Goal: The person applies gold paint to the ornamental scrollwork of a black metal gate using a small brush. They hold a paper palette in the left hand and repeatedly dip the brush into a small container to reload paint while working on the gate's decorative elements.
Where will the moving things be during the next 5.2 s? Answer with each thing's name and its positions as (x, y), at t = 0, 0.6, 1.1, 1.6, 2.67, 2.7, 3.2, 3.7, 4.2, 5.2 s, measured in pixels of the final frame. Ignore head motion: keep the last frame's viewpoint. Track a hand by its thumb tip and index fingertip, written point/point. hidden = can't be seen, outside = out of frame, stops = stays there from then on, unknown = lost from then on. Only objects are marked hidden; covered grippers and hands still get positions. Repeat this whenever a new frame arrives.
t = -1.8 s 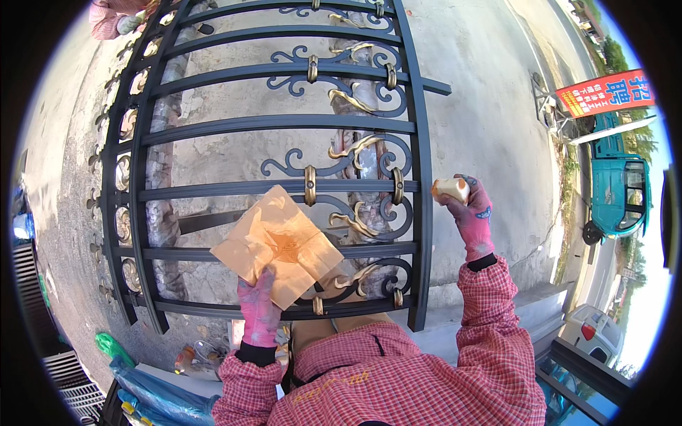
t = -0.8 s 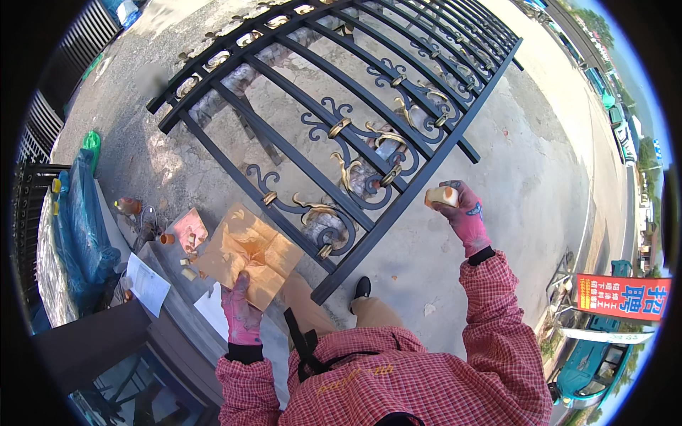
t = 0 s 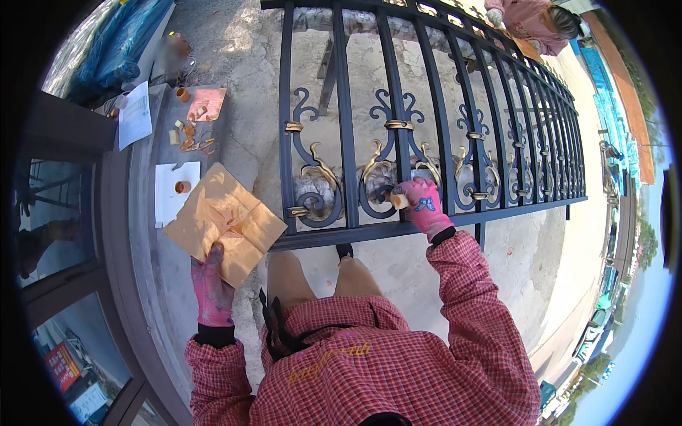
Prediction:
brown paper palette with gold paint: (225, 225) (267, 295) (275, 313) (329, 319) (373, 297) (375, 295) (411, 254) (404, 245) (415, 270) (419, 258)
small white sponge paint applicator: (400, 199) (400, 198) (402, 190) (396, 187) (422, 184) (425, 182) (450, 242) (506, 150) (475, 127) (464, 130)
left hand: (217, 246)/(207, 229) (266, 316)/(253, 304) (278, 332)/(266, 323) (337, 337)/(321, 330) (380, 313)/(366, 305) (382, 311)/(368, 303) (412, 271)/(395, 258) (407, 266)/(387, 256) (425, 286)/(404, 285) (428, 274)/(410, 273)
right hand: (406, 200)/(402, 188) (407, 197)/(395, 190) (412, 188)/(394, 187) (403, 186)/(388, 187) (428, 190)/(417, 181) (429, 191)/(419, 178) (452, 246)/(447, 234) (506, 154)/(506, 142) (476, 130)/(472, 123) (467, 128)/(459, 126)

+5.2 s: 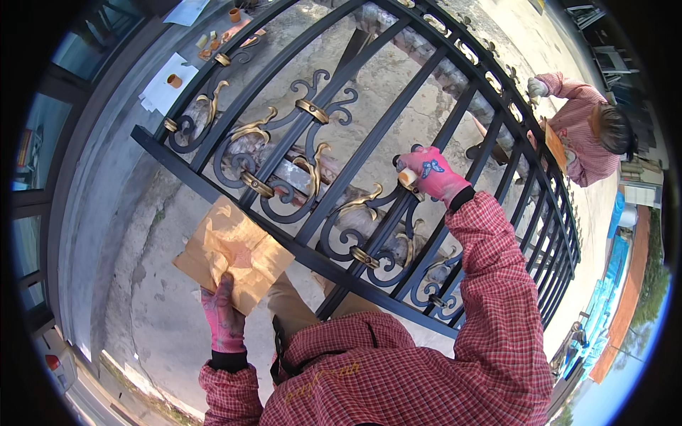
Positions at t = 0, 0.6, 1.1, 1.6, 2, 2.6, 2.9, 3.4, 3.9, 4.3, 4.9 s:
brown paper palette with gold paint: (233, 255) (247, 247) (265, 242) (281, 236) (304, 231) (342, 244) (318, 249) (285, 256) (286, 257) (284, 261) (301, 271)
small white sponge paint applicator: (407, 178) (424, 191) (433, 201) (436, 205) (442, 205) (398, 252) (440, 214) (437, 200) (429, 217) (420, 233) (405, 252)
left hand: (225, 275)/(216, 259) (238, 267)/(229, 250) (256, 262)/(245, 245) (270, 257)/(259, 240) (293, 250)/(282, 232) (335, 264)/(327, 245) (307, 268)/(296, 248) (275, 273)/(265, 257) (275, 275)/(266, 258) (273, 280)/(264, 261) (289, 288)/(283, 269)
right hand: (413, 179)/(402, 169) (431, 195)/(419, 182) (435, 202)/(429, 192) (434, 205)/(432, 193) (441, 204)/(442, 194) (395, 263)/(392, 240) (437, 219)/(445, 205) (433, 203)/(440, 191) (424, 223)/(433, 211) (415, 239)/(422, 225) (397, 260)/(405, 244)

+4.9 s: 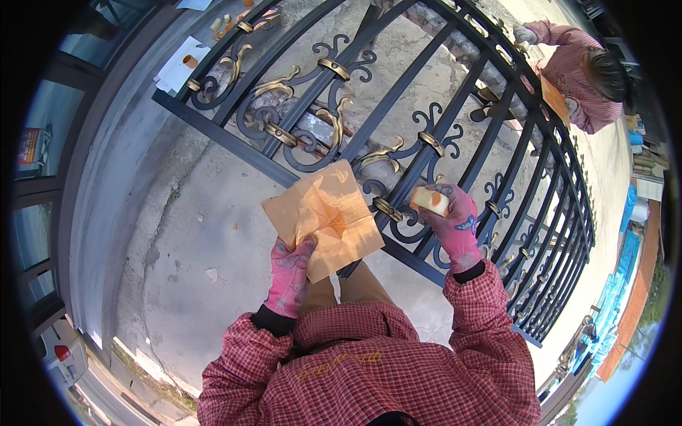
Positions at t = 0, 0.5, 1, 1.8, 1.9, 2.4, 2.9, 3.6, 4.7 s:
brown paper palette with gold paint: (323, 220) (326, 228) (294, 235) (292, 230) (290, 229) (301, 229) (332, 227) (283, 266) (294, 259)
small white sponge paint applicator: (429, 200) (359, 241) (386, 163) (405, 134) (401, 139) (397, 139) (379, 216) (390, 195) (415, 210)
left hand: (311, 237)/(305, 220) (317, 248)/(312, 231) (286, 255)/(278, 241) (285, 249)/(276, 236) (285, 250)/(275, 237) (297, 248)/(288, 236) (329, 248)/(319, 233) (279, 286)/(270, 272) (288, 278)/(281, 266)
right hand: (421, 210)/(429, 192) (368, 247)/(356, 227) (388, 166)/(385, 151) (407, 135)/(403, 124) (408, 138)/(400, 126) (394, 151)/(395, 130) (380, 226)/(368, 206) (396, 194)/(384, 182) (416, 213)/(410, 201)

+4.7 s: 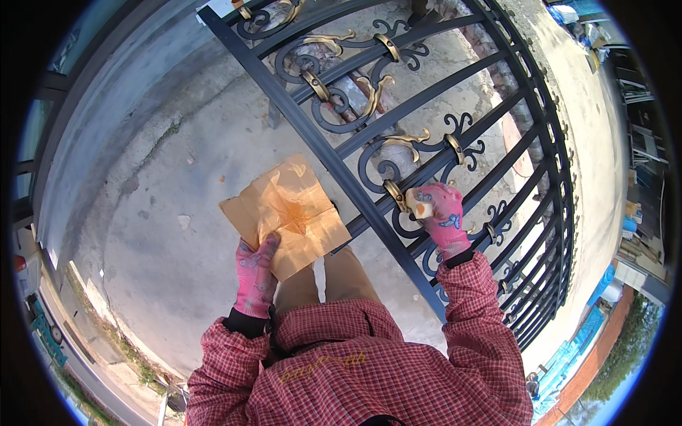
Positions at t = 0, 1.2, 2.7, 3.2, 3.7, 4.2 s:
brown paper palette with gold paint: (285, 216) (335, 231) (330, 236) (343, 241) (391, 255) (388, 264)
small white sponge paint applicator: (420, 206) (384, 249) (430, 219) (451, 204) (428, 273) (506, 242)
left hand: (272, 234)/(267, 221) (323, 249)/(321, 231) (322, 254)/(309, 238) (334, 261)/(324, 243) (382, 271)/(381, 258) (374, 278)/(373, 265)
right hand: (419, 209)/(417, 195) (380, 258)/(387, 238) (436, 218)/(433, 206) (451, 207)/(455, 194) (431, 277)/(436, 262) (501, 246)/(510, 236)

